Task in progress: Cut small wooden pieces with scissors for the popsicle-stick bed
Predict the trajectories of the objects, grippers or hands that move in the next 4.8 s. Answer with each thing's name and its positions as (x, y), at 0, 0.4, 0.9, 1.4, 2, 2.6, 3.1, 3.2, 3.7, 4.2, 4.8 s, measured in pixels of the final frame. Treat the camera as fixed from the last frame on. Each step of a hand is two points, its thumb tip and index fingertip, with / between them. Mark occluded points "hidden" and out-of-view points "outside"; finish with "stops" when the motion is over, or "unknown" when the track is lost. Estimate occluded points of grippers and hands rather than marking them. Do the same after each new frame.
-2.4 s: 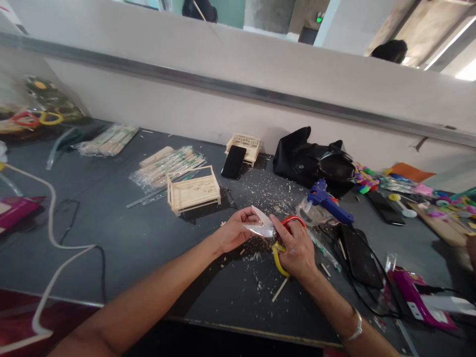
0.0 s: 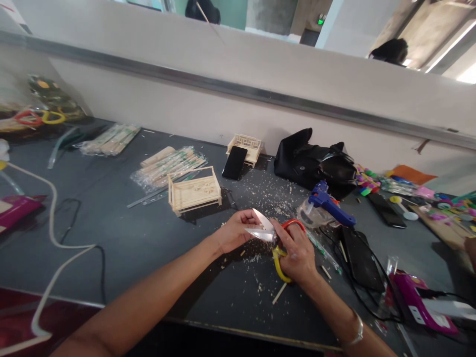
scissors with red and yellow handles: (276, 238) (277, 240) (276, 240) (276, 240) (277, 240) (291, 231) (279, 233) (277, 234) (276, 237) stops
right hand: (284, 243)/(269, 217) (284, 243)/(271, 218) (284, 242)/(270, 216) (284, 243)/(270, 218) (285, 241)/(270, 222) (291, 232)/(285, 215) (283, 238)/(272, 219) (284, 239)/(270, 219) (284, 241)/(269, 219) stops

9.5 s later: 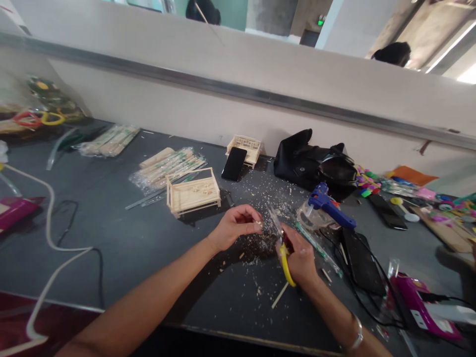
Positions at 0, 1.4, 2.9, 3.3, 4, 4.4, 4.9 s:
left hand: (263, 229)/(257, 223) (259, 228)/(265, 217) (259, 233)/(263, 215) (257, 233)/(264, 216) (258, 226)/(261, 209) (259, 232)/(263, 209) (263, 226)/(262, 214)

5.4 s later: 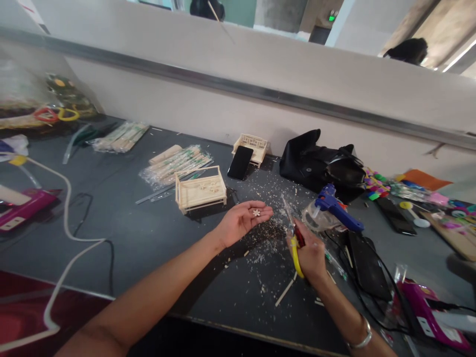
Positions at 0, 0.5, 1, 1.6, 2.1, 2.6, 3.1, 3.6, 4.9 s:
scissors with red and yellow handles: (293, 231) (293, 230) (293, 231) (291, 233) (284, 235) (281, 236) (282, 240) stops
small flower-shaped wooden piece: (257, 212) (264, 214) (267, 214) (269, 219) (259, 206) (259, 205) (259, 205) (258, 203) (256, 207)
left hand: (258, 216)/(265, 206) (267, 215)/(268, 213) (267, 216)/(268, 212) (270, 223)/(265, 216) (264, 214)/(256, 208) (264, 214)/(255, 208) (264, 213)/(255, 209) (259, 205)/(257, 203) (258, 206)/(253, 212)
right hand: (291, 233)/(287, 219) (291, 233)/(286, 219) (291, 232)/(286, 219) (289, 235)/(284, 219) (292, 240)/(279, 221) (286, 241)/(276, 223) (288, 245)/(275, 231) (285, 244)/(274, 230) (290, 244)/(275, 231)

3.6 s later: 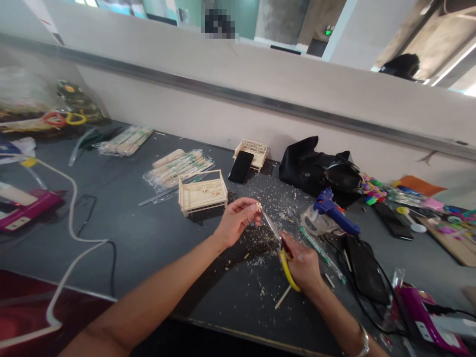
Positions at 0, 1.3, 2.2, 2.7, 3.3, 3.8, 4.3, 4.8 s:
left hand: (260, 208)/(257, 206) (259, 208)/(254, 215) (256, 207)/(253, 213) (257, 207)/(252, 214) (257, 208)/(253, 209) stops

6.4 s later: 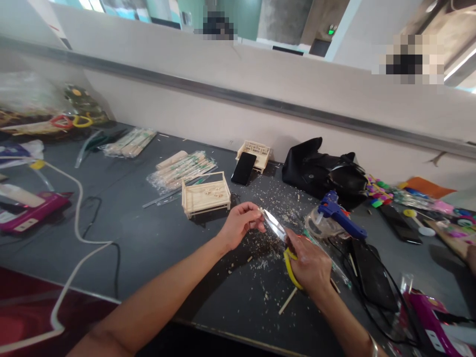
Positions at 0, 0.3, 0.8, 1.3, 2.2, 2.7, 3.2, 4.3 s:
small flower-shaped wooden piece: (261, 210) (261, 211) (261, 212) (261, 212) (264, 218) (232, 230) (232, 230) hidden
left hand: (265, 213)/(258, 214) (265, 216)/(259, 216) (264, 215)/(259, 216) (264, 214)/(258, 215) (265, 221)/(262, 222) (226, 190)/(225, 185) (210, 192)/(220, 191) (232, 232)/(235, 235)

